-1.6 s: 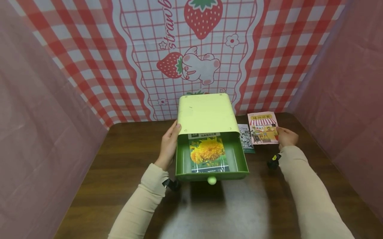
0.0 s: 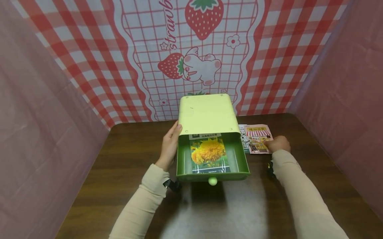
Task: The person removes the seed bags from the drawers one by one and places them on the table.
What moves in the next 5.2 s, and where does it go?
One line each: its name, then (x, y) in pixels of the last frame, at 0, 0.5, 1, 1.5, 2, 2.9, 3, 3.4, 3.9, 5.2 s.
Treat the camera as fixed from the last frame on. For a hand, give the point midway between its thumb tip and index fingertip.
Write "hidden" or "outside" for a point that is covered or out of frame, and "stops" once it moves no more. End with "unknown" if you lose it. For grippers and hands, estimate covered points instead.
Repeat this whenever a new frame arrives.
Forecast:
right hand: (270, 143) (270, 145) (273, 134) (271, 116) (254, 113) (213, 153) (212, 153) (213, 156) (214, 154) (209, 152)

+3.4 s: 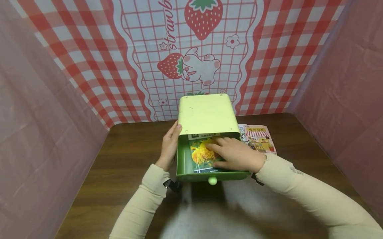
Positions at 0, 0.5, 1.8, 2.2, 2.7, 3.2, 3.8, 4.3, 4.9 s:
yellow sunflower seed packet: (206, 154) (207, 154) (201, 154) (198, 154) (199, 154) (198, 154) (198, 154) (198, 154) (201, 152)
right hand: (213, 155) (214, 154) (209, 152) (209, 147) (214, 141) (217, 139) (217, 145) (215, 150) (218, 147)

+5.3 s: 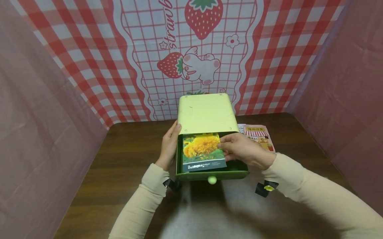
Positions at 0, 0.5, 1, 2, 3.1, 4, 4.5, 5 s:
yellow sunflower seed packet: (203, 150) (207, 159) (212, 169) (248, 124) (283, 114) (284, 134) (280, 137) (278, 137)
right hand: (220, 146) (223, 152) (227, 161) (262, 122) (299, 117) (301, 134) (298, 137) (295, 137)

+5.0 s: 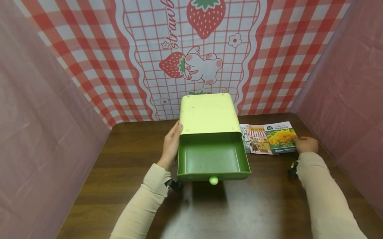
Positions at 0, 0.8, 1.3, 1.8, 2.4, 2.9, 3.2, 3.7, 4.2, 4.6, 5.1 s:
right hand: (299, 137) (293, 145) (293, 146) (293, 145) (280, 119) (263, 118) (253, 131) (238, 162) (226, 180) (221, 185) (217, 188)

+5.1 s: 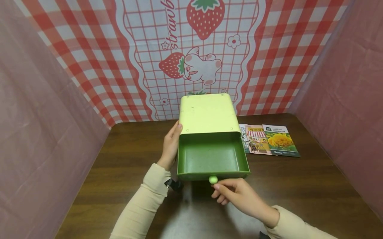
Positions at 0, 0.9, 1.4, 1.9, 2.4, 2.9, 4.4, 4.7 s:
green drawer with round knob: (213, 158) (213, 158) (214, 156) (213, 153) (212, 148) (211, 143) (211, 138) (211, 138)
right hand: (216, 187) (213, 179) (213, 174) (213, 167) (212, 156) (211, 147) (216, 151) (215, 155)

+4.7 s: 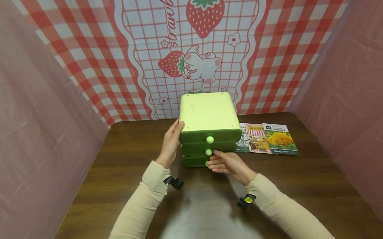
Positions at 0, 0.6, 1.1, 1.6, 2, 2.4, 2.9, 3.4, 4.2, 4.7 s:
green drawer with round knob: (209, 149) (209, 149) (209, 149) (209, 149) (209, 149) (209, 150) (210, 152) (210, 154) (211, 161) (212, 165)
right hand: (214, 154) (210, 152) (209, 152) (210, 152) (209, 152) (210, 153) (211, 155) (211, 158) (212, 169) (213, 177)

